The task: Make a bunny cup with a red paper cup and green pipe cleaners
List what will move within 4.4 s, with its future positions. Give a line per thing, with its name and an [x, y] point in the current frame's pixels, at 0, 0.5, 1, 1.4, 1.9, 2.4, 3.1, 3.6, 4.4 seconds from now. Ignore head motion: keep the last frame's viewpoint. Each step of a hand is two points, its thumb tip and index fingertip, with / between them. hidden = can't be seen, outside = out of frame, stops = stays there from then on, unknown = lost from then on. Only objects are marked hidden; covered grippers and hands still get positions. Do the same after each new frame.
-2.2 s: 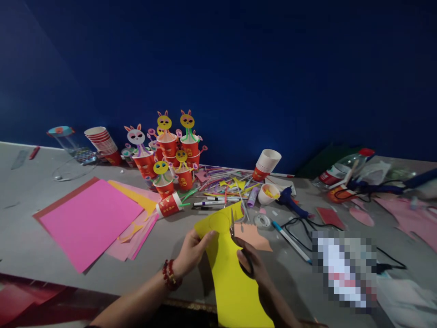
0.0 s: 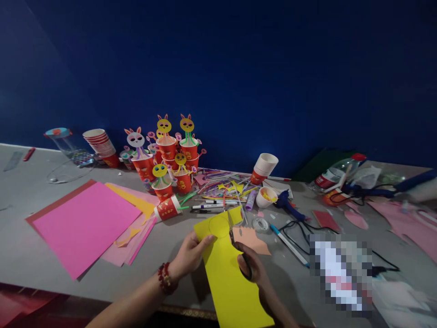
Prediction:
yellow paper sheet: [229, 272] [227, 275] [225, 274] [221, 272] [216, 276] [212, 275] [205, 278] [202, 277] [201, 281]

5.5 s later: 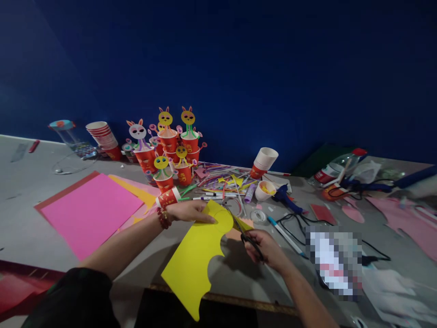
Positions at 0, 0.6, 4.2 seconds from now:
right hand: [240, 243]/[247, 246] [242, 247]/[251, 249] [240, 249]/[236, 251]

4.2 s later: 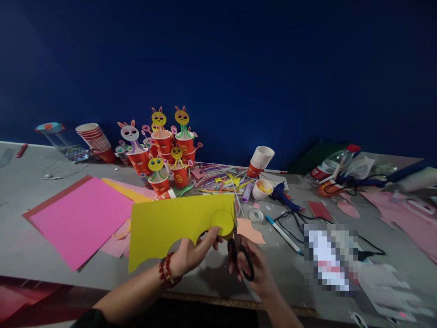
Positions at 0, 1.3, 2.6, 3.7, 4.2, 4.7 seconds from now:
yellow paper sheet: hidden [177, 204] [187, 193] [196, 188] [202, 185] [203, 188]
right hand: [237, 252]/[233, 253] [239, 254]/[238, 259] [241, 260]/[241, 264] [243, 261]/[245, 268] [242, 262]/[246, 268] [239, 260]/[243, 265]

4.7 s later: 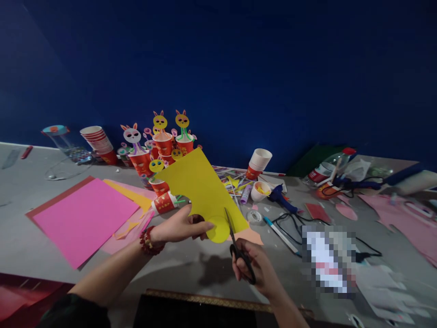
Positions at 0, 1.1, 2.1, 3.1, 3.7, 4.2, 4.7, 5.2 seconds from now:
yellow paper sheet: [201, 189] [214, 186] [230, 189] [242, 187] [248, 189] [249, 191] [263, 195] [261, 198]
left hand: [215, 225]/[213, 227] [215, 221]/[206, 231] [222, 222]/[218, 223] [224, 221]/[221, 219] [222, 216]/[218, 215] [223, 217]/[219, 220] [227, 222]/[222, 222] [226, 221]/[221, 222]

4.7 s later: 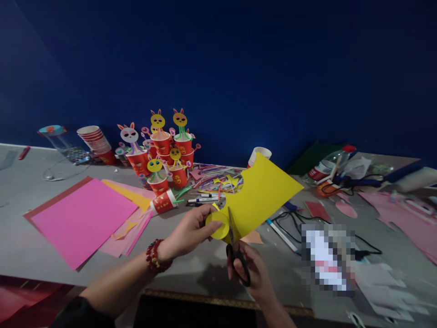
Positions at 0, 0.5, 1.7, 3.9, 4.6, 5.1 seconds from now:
yellow paper sheet: [262, 194] [259, 198] [270, 207] [279, 245] [263, 228] [259, 225]
left hand: [226, 222]/[220, 222] [225, 221]/[220, 222] [223, 217]/[219, 219] [220, 217]/[216, 219] [214, 214]/[212, 213] [219, 223]/[216, 223]
right hand: [235, 261]/[232, 263] [235, 259]/[232, 262] [235, 260]/[236, 266] [236, 259]/[243, 275] [231, 261]/[225, 264] [232, 257]/[231, 262]

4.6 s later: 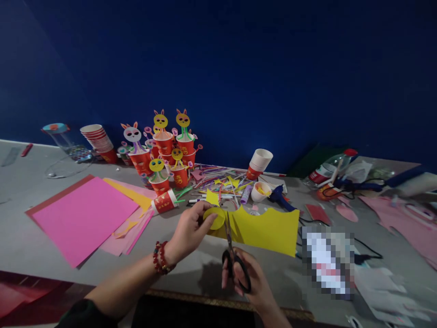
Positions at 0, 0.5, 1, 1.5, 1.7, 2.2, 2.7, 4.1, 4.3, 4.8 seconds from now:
yellow paper sheet: [264, 230] [259, 227] [259, 225] [266, 233] [266, 234] [272, 248] [261, 249] [220, 263] stops
left hand: [215, 214]/[214, 213] [220, 223]/[217, 224] [221, 223]/[217, 224] [224, 222]/[219, 225] [223, 223]/[219, 224] [222, 224]/[219, 225] [221, 223]/[219, 223] [224, 228]/[223, 227] stops
right hand: [231, 261]/[225, 265] [233, 257]/[232, 263] [232, 260]/[230, 260] [234, 261]/[235, 264] [235, 263]/[235, 266] [235, 262]/[235, 267] [236, 263]/[237, 268] [235, 266]/[240, 264] [236, 267]/[242, 265] [236, 266]/[243, 264]

